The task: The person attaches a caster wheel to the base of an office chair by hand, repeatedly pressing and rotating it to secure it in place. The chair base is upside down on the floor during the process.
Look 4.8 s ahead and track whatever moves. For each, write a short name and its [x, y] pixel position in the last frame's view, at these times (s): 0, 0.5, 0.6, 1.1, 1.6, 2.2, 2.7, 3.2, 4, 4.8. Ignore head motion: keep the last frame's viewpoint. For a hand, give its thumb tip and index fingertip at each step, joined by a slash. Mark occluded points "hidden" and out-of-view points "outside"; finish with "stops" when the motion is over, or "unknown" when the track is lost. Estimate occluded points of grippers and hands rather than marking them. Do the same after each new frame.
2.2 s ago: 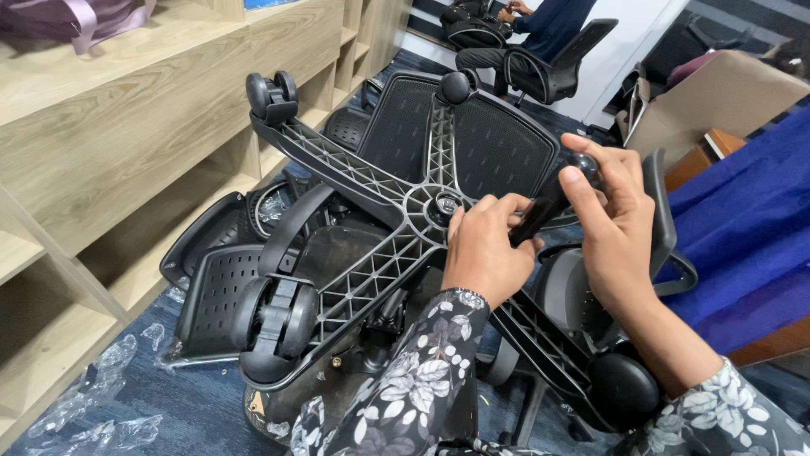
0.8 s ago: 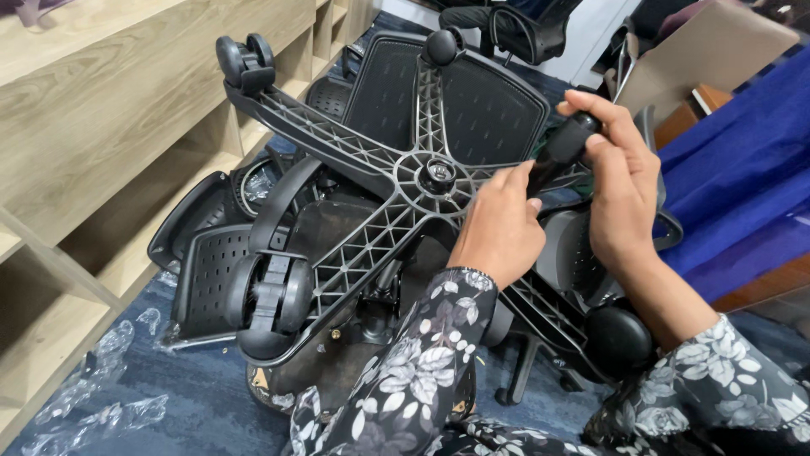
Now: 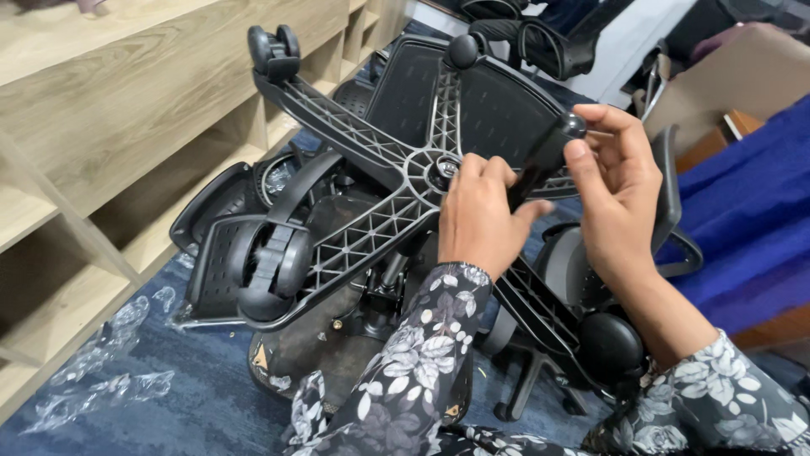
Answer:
left hand: [546, 206]/[509, 185] [519, 203]/[505, 184] [525, 211]/[518, 182] [520, 199]/[507, 138] [529, 206]/[523, 171] [514, 207]/[505, 183] [512, 200]/[509, 155] [526, 202]/[507, 182] [547, 201]/[527, 151] [502, 204]/[508, 172]
right hand: [573, 149]/[581, 115] [566, 147]/[570, 109] [559, 141]/[568, 109] [583, 143]/[582, 106] [557, 161]/[561, 137] [547, 167]/[558, 129] [569, 148]/[563, 119] [582, 156]/[585, 112] [592, 146]/[584, 116] [596, 149]/[590, 109]

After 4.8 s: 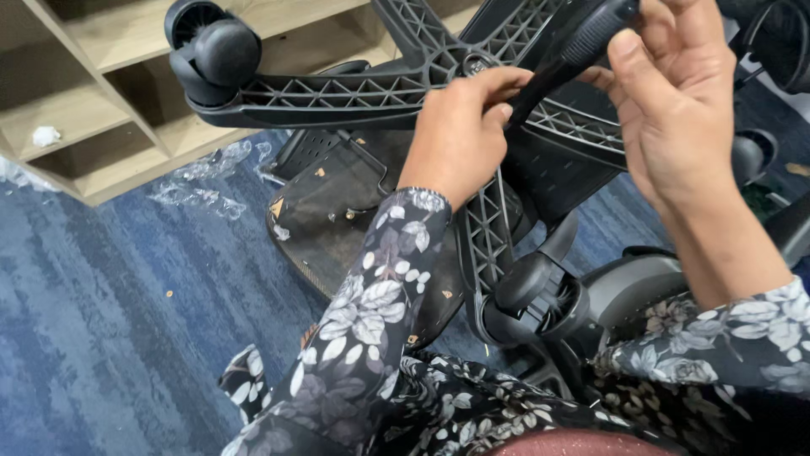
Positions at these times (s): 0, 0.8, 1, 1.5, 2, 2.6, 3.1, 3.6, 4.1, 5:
black screwdriver: [564, 58] [536, 108] [537, 111] [545, 100] [558, 58] [584, 51] [574, 64] [579, 52] [585, 44] [594, 54]
left hand: [505, 106]/[527, 69] [522, 141]/[516, 108] [523, 137]/[516, 97] [527, 133]/[517, 98] [522, 118]/[521, 79] [548, 111]/[556, 45] [554, 122]/[540, 80] [537, 115]/[554, 78] [569, 102]/[550, 49] [559, 118]/[574, 62]
right hand: [619, 37]/outside [624, 105]/[606, 101] [624, 100]/[600, 95] [592, 63]/[593, 61] [598, 40]/outside [614, 18]/outside [601, 31]/outside [595, 47]/outside [605, 36]/outside [639, 37]/outside

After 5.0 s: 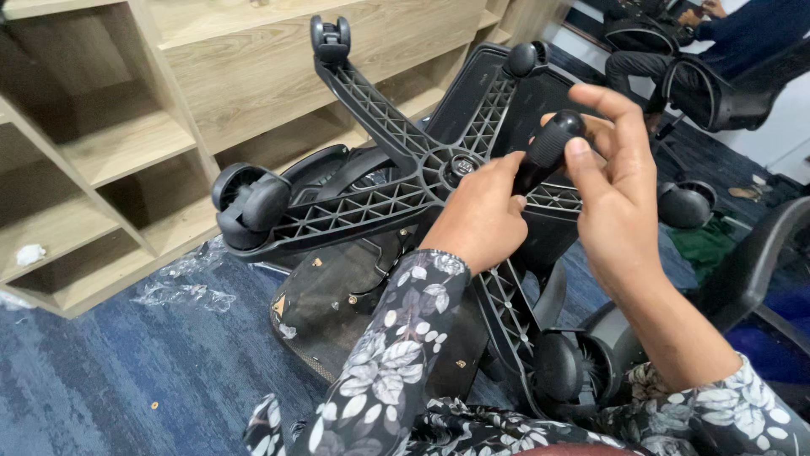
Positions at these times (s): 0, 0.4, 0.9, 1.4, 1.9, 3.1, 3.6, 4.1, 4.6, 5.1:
black screwdriver: [542, 153] [536, 179] [533, 165] [539, 164] [531, 148] [546, 153] [554, 145] [560, 149] [537, 143] [536, 145]
left hand: [525, 199]/[527, 154] [537, 214]/[506, 184] [515, 200]/[516, 167] [531, 205]/[523, 147] [518, 192]/[508, 159] [553, 136]/[557, 97] [581, 135]/[551, 106] [552, 166]/[547, 118] [560, 167]/[513, 148] [507, 190]/[508, 160]
right hand: [572, 146]/[576, 96] [548, 140]/[556, 121] [549, 148]/[546, 95] [553, 145]/[546, 117] [538, 161]/[554, 81] [572, 150]/[543, 100] [581, 84]/[576, 62] [576, 94]/[540, 66] [547, 113]/[533, 96] [567, 119]/[549, 87]

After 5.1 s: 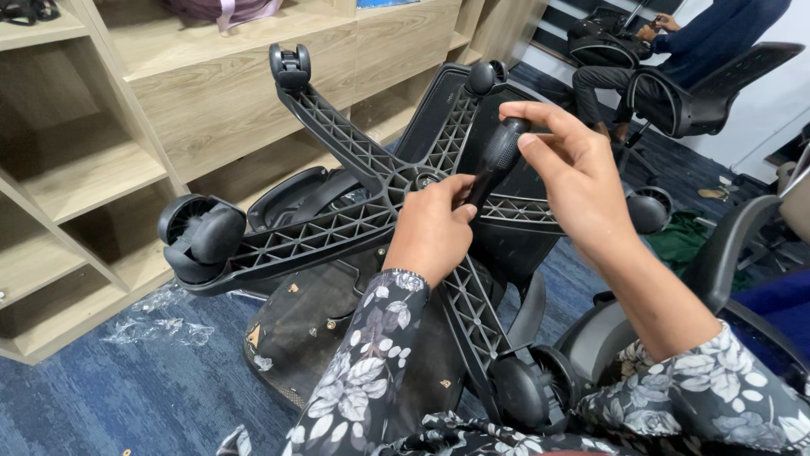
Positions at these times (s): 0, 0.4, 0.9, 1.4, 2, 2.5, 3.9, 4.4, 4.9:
black screwdriver: [495, 162] [500, 188] [504, 181] [501, 185] [483, 165] [490, 174] [489, 195] [489, 177] [486, 193]
left hand: [472, 207]/[473, 178] [494, 235]/[469, 211] [482, 230]/[491, 177] [499, 230]/[471, 200] [476, 211]/[467, 179] [488, 218]/[485, 163] [497, 230]/[464, 207] [480, 221]/[488, 169] [495, 230]/[463, 203]
right hand: [519, 137]/[500, 107] [502, 146]/[485, 127] [528, 154]/[510, 141] [503, 160]/[508, 142] [505, 157]/[487, 119] [511, 156]/[489, 128] [506, 168]/[502, 145] [507, 165]/[485, 115] [502, 176]/[487, 135]

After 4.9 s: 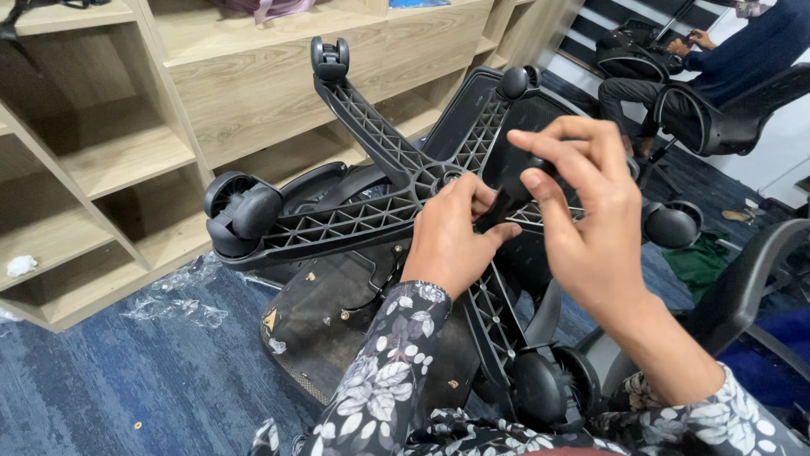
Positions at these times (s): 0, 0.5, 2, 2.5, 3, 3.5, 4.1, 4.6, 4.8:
black screwdriver: [513, 193] [512, 185] [526, 182] [528, 184] [507, 186] [509, 181] [511, 189] [516, 205] [515, 202]
left hand: [517, 230]/[487, 203] [501, 215]/[498, 185] [539, 229]/[518, 162] [512, 218]/[512, 190] [507, 222]/[471, 209] [488, 227]/[489, 199] [505, 229]/[497, 189] [506, 240]/[493, 216] [515, 235]/[487, 210]
right hand: [531, 175]/[520, 135] [526, 166]/[526, 133] [523, 173]/[533, 111] [545, 174]/[546, 106] [504, 186]/[514, 134] [523, 182]/[535, 130] [524, 190]/[518, 144] [524, 190]/[534, 159] [529, 191]/[527, 149]

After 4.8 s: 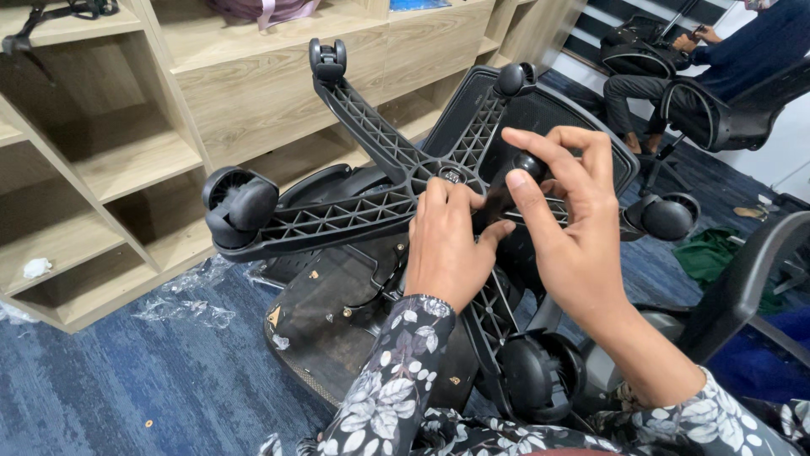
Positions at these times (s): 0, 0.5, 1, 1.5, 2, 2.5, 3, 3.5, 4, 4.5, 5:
black screwdriver: [504, 193] [508, 179] [504, 169] [494, 174] [505, 158] [498, 151] [508, 175] stops
left hand: [506, 226]/[478, 201] [496, 214]/[486, 182] [498, 208]/[492, 169] [507, 206]/[469, 188] [496, 203]/[481, 184] [512, 213]/[489, 136] [501, 216]/[482, 192] [504, 209]/[500, 163] [479, 205]/[495, 179] [500, 217]/[476, 195] [493, 216]/[507, 188]
right hand: [515, 180]/[512, 138] [517, 179]/[522, 134] [522, 166]/[528, 128] [501, 153]/[516, 128] [507, 154]/[526, 115] [519, 143]/[511, 103] [511, 148]/[519, 112] [537, 147]/[533, 122] [523, 155]/[516, 123] [516, 159]/[527, 99] [534, 148]/[524, 110]

